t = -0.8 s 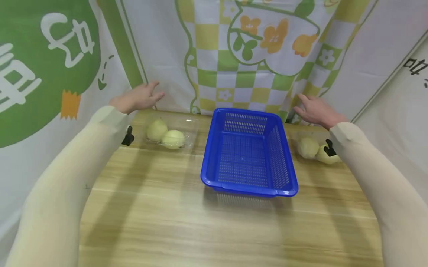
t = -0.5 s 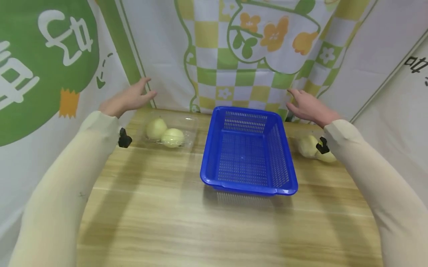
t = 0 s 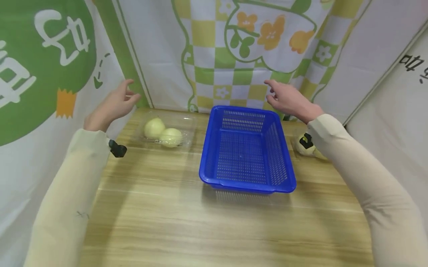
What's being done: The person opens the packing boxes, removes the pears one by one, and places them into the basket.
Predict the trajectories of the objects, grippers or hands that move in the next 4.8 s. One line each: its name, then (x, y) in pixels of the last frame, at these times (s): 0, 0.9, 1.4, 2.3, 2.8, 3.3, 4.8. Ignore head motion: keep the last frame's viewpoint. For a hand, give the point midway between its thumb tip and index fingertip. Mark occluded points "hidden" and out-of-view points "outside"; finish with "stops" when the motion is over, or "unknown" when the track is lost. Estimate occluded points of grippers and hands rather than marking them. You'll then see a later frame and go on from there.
left hand: (133, 86) (127, 111) (130, 121) (133, 127) (136, 127) (136, 128) (137, 130)
right hand: (259, 89) (213, 88) (190, 102) (165, 130) (168, 138) (165, 139) (156, 141)

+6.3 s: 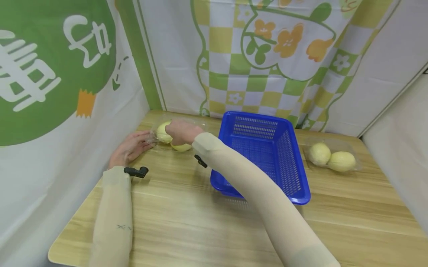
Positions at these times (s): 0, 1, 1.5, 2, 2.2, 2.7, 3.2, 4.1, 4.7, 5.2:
left hand: (149, 134) (148, 137) (150, 135) (151, 135) (149, 137) (147, 139) (149, 137) (148, 142) stops
right hand: (171, 140) (171, 141) (169, 141) (170, 138) (171, 134) (177, 119) (174, 112) (188, 96) (195, 98) (196, 101)

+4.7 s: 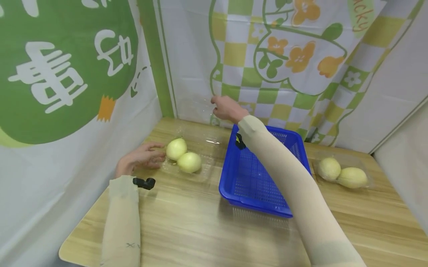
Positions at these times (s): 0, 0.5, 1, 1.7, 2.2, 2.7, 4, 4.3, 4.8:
pale yellow pear: (177, 149) (177, 149) (177, 149) (177, 149) (177, 149) (177, 149) (177, 149) (186, 148) (185, 148)
left hand: (159, 150) (159, 151) (160, 149) (159, 146) (161, 146) (160, 141) (178, 140) (179, 142) (184, 144)
right hand: (207, 107) (208, 110) (212, 114) (233, 119) (255, 128) (271, 135) (286, 145) stops

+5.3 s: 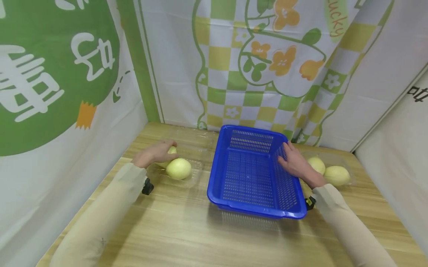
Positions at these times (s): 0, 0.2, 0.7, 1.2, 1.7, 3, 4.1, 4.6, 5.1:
pale yellow pear: (167, 156) (168, 156) (167, 156) (167, 153) (168, 149) (213, 133) (249, 136) (254, 143) (256, 149)
left hand: (174, 150) (175, 150) (174, 151) (172, 147) (175, 142) (220, 127) (255, 130) (259, 137) (261, 143)

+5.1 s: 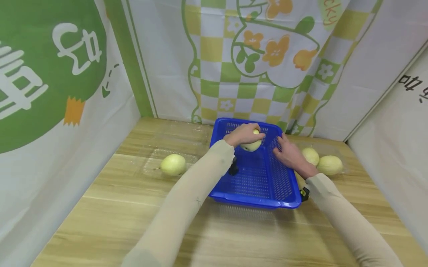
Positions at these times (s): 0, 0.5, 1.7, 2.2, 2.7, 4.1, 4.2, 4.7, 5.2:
pale yellow pear: (251, 141) (252, 147) (251, 153) stops
left hand: (256, 135) (257, 140) (254, 143) (255, 142) (259, 137) (226, 129) (224, 130) (211, 137) (196, 146)

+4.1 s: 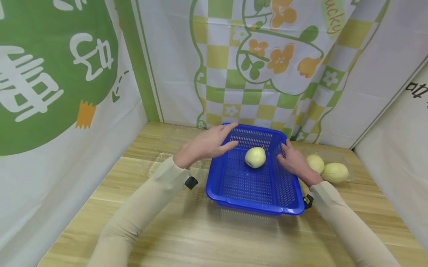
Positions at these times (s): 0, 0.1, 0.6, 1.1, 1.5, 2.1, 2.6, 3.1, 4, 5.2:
pale yellow pear: (178, 169) (178, 169) (178, 169) (178, 169) (178, 169) (180, 168) (181, 168) (182, 165) (198, 140) (226, 125)
left hand: (231, 134) (229, 135) (216, 142) (201, 150) (190, 160) (189, 167) (188, 168) (189, 163) (202, 143) (231, 122)

